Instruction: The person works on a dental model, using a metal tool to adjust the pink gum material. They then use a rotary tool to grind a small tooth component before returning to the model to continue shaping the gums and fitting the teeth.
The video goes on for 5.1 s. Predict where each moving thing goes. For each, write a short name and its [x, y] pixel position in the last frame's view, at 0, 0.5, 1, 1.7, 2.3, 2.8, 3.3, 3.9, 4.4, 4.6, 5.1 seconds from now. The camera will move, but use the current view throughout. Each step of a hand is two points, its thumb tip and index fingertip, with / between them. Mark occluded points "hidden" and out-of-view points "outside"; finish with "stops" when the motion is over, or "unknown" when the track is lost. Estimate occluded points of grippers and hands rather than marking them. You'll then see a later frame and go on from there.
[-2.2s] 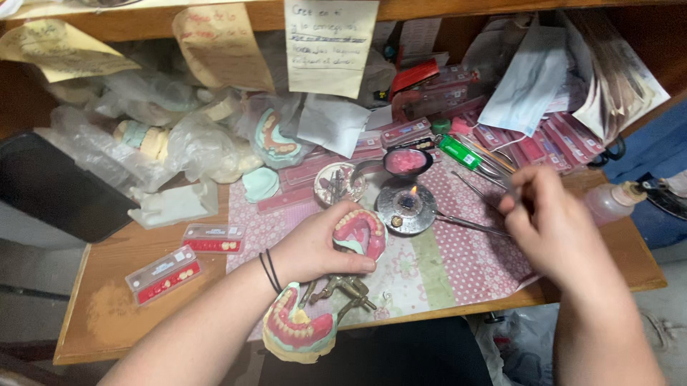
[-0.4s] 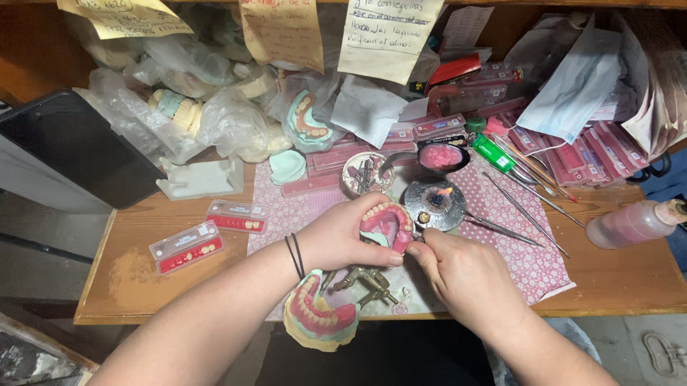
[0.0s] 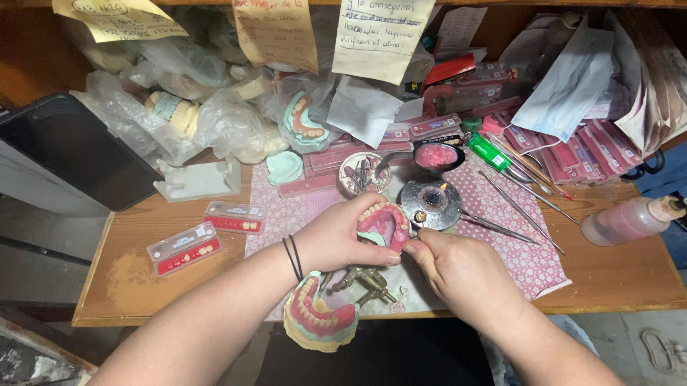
flat metal scalpel: [413, 233] [414, 234] [416, 233] [416, 237] [415, 235] [414, 236] [413, 237] [430, 249] [517, 245] [545, 244] [606, 241]
left hand: [397, 261]/[393, 220] [398, 263]/[394, 221] [400, 261]/[393, 217] [400, 262]/[394, 216] [400, 261]/[392, 217] [399, 261]/[393, 215] [400, 264]/[395, 219] [397, 264]/[393, 209] stops
right hand: [408, 246]/[428, 260] [408, 247]/[427, 264] [411, 247]/[434, 259] [413, 248]/[445, 254] [411, 248]/[445, 251] [413, 245]/[440, 245] [411, 250]/[436, 256] [430, 250]/[446, 274] [611, 241]/[613, 279] [577, 235]/[605, 272] [578, 237]/[583, 239]

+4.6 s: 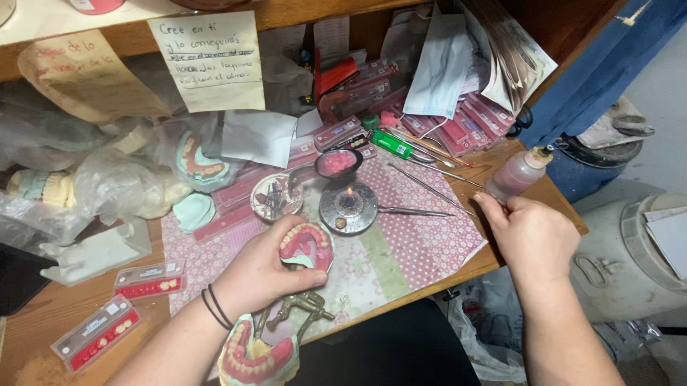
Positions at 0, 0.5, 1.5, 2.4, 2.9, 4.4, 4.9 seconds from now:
flat metal scalpel: [442, 218] [494, 199] [445, 245] stops
translucent pink torch bottle with brass nozzle: [517, 175] [517, 175] [520, 173] [372, 262] [374, 263] [528, 163] [528, 163]
thin metal wax carver: [432, 189] [432, 189] [432, 189] [432, 189] [432, 189] [432, 189] [418, 179]
right hand: [479, 198]/[509, 223] [481, 199]/[486, 199] [507, 183]/[541, 158] [352, 287]/[365, 244] [359, 287]/[371, 245] [488, 193]/[496, 194] [432, 188]/[433, 183]

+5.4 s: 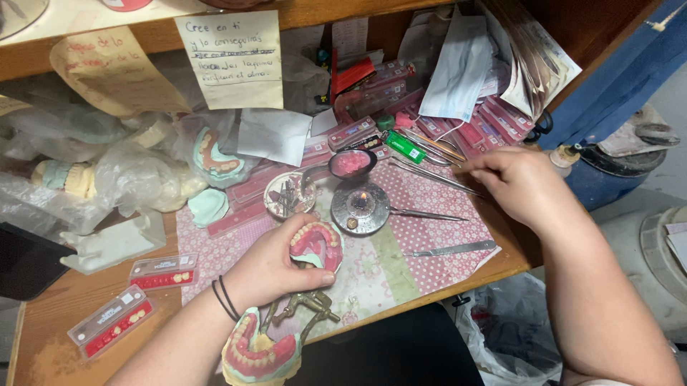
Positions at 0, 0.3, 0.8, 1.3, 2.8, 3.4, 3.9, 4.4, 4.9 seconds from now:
dental model on hinged metal articulator: [292, 300] [292, 301] [293, 301] [294, 300] [292, 278] [291, 301] stops
flat metal scalpel: [454, 250] [454, 250] [454, 250] [454, 250] [454, 250] [429, 252] [361, 253] [349, 246] [348, 246]
left hand: [331, 279]/[317, 215] [332, 281]/[321, 218] [332, 280]/[321, 221] [332, 280]/[322, 228] [312, 277]/[307, 231] [332, 280]/[321, 223] [329, 279]/[316, 217] [327, 280]/[318, 223] [326, 280]/[320, 225]
right hand: [473, 172]/[460, 169] [496, 198]/[488, 189] [492, 200]/[485, 187] [479, 202]/[480, 186] [640, 267]/[643, 276] [461, 256]/[441, 250] [391, 263]/[366, 253] [338, 266]/[381, 261] [344, 260]/[375, 259]

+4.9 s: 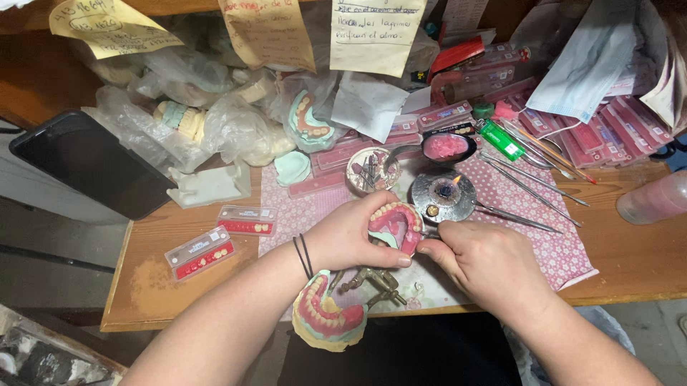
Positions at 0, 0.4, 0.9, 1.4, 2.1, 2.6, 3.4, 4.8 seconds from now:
dental model on hinged metal articulator: [363, 276] [363, 276] [367, 277] [367, 277] [362, 275] [316, 243] [311, 224] [355, 220]
flat metal scalpel: [430, 234] [428, 233] [429, 230] [428, 232] [453, 252] [529, 264] [642, 281] [495, 244]
left hand: [406, 264]/[404, 206] [407, 263]/[406, 211] [409, 262]/[406, 210] [413, 262]/[406, 208] [410, 263]/[403, 202] [374, 227]/[343, 170] [365, 205]/[325, 159] [363, 227]/[343, 166]
right hand: [424, 247]/[455, 254] [424, 246]/[452, 255] [422, 248]/[449, 255] [421, 239]/[450, 264] [455, 254]/[487, 269] [674, 271]/outside outside/[680, 254] [505, 257]/[506, 251]

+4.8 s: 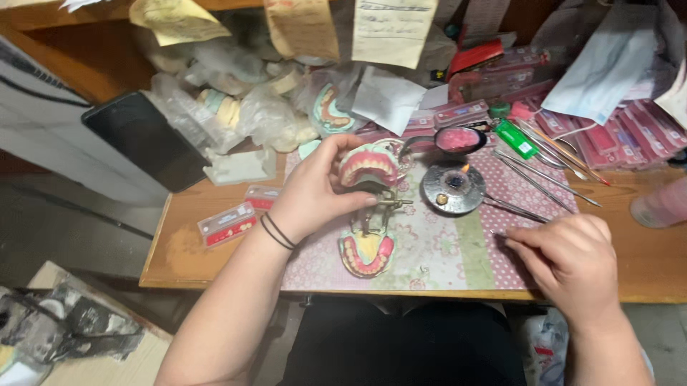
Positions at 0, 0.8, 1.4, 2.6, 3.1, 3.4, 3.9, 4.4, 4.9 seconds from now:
dental model on hinged metal articulator: [369, 208] [397, 192] [397, 192] [397, 192] [397, 192] [397, 192] hidden hidden hidden
flat metal scalpel: [505, 238] [523, 231] [523, 231] [523, 231] hidden hidden hidden hidden hidden
small artificial tooth: hidden hidden hidden hidden [182, 364] outside hidden hidden hidden
left hand: [373, 202]/[359, 146] [155, 255]/[154, 238] [222, 229]/[215, 240] [233, 246]/[228, 239] [193, 366]/[179, 361] outside outside outside outside
right hand: [508, 242]/[509, 237] [243, 325]/[251, 293] [221, 310]/[240, 263] [228, 308]/[244, 263] [195, 350]/[183, 346] outside outside outside outside

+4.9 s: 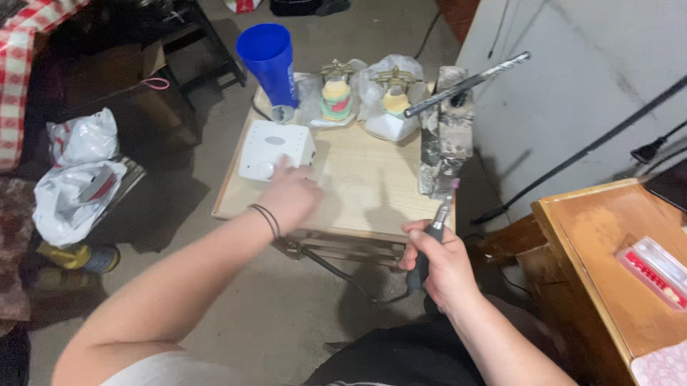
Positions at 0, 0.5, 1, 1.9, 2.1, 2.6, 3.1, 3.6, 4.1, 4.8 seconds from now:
dark grey rotary handpiece: [428, 244] [434, 260] [446, 269] [454, 265] [443, 252] [432, 253] [430, 256] stops
small artificial tooth: hidden hidden [417, 253] [429, 246] [414, 225] [411, 236] [415, 245] [416, 247] stops
left hand: [310, 200]/[314, 199] [307, 193]/[312, 192] [420, 257]/[419, 246] [428, 249]/[427, 243] [416, 227]/[415, 221] [412, 233]/[414, 230] [415, 243]/[418, 240] [416, 246]/[418, 241] [418, 246]/[419, 242] [422, 245]/[425, 241]
right hand: [411, 234]/[405, 227] [417, 248]/[413, 240] [419, 260]/[418, 256] [428, 247]/[426, 266] [428, 250]/[425, 235] [404, 252]/[425, 264] [409, 252]/[426, 267] [411, 255]/[425, 266] [412, 256]/[431, 266] [416, 253]/[431, 272]

